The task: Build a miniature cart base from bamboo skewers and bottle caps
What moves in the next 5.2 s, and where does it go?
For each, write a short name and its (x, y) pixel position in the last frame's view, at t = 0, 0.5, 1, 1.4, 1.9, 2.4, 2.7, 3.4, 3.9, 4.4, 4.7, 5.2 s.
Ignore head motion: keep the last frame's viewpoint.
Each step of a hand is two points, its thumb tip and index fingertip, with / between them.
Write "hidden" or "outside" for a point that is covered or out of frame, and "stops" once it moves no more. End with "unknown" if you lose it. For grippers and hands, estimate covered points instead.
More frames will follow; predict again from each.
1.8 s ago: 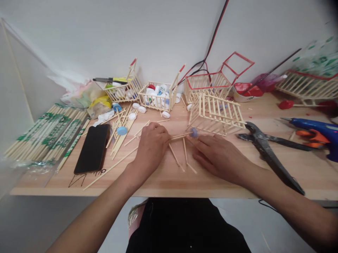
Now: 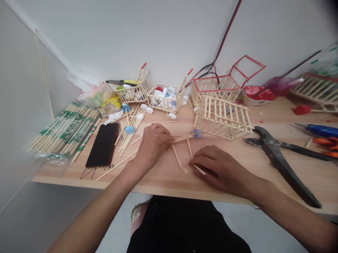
left hand: (173, 141)/(176, 141) (165, 136)/(166, 131) (167, 146)/(166, 136) (179, 142)/(179, 142) (179, 140)/(177, 143) (135, 117)/(140, 120) (110, 119)/(114, 130) (81, 137)/(87, 147) (17, 169)/(26, 167) (46, 155)/(66, 149) (128, 120)/(124, 126) (121, 125)/(122, 132)
right hand: (197, 169)/(190, 166) (196, 169)/(189, 166) (193, 171)/(185, 168) (193, 172)/(185, 169) (194, 172)/(185, 170) (195, 173)/(183, 167) (198, 172)/(186, 159) (206, 152)/(199, 143) (211, 148)/(203, 141) (215, 148)/(205, 144) stops

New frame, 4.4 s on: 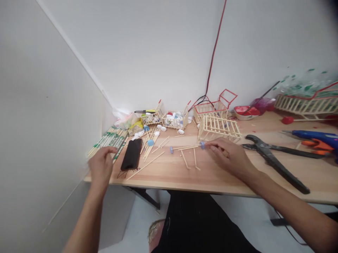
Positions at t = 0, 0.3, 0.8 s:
left hand: (109, 154)/(117, 152) (151, 135)/(147, 140) (147, 138)/(147, 144)

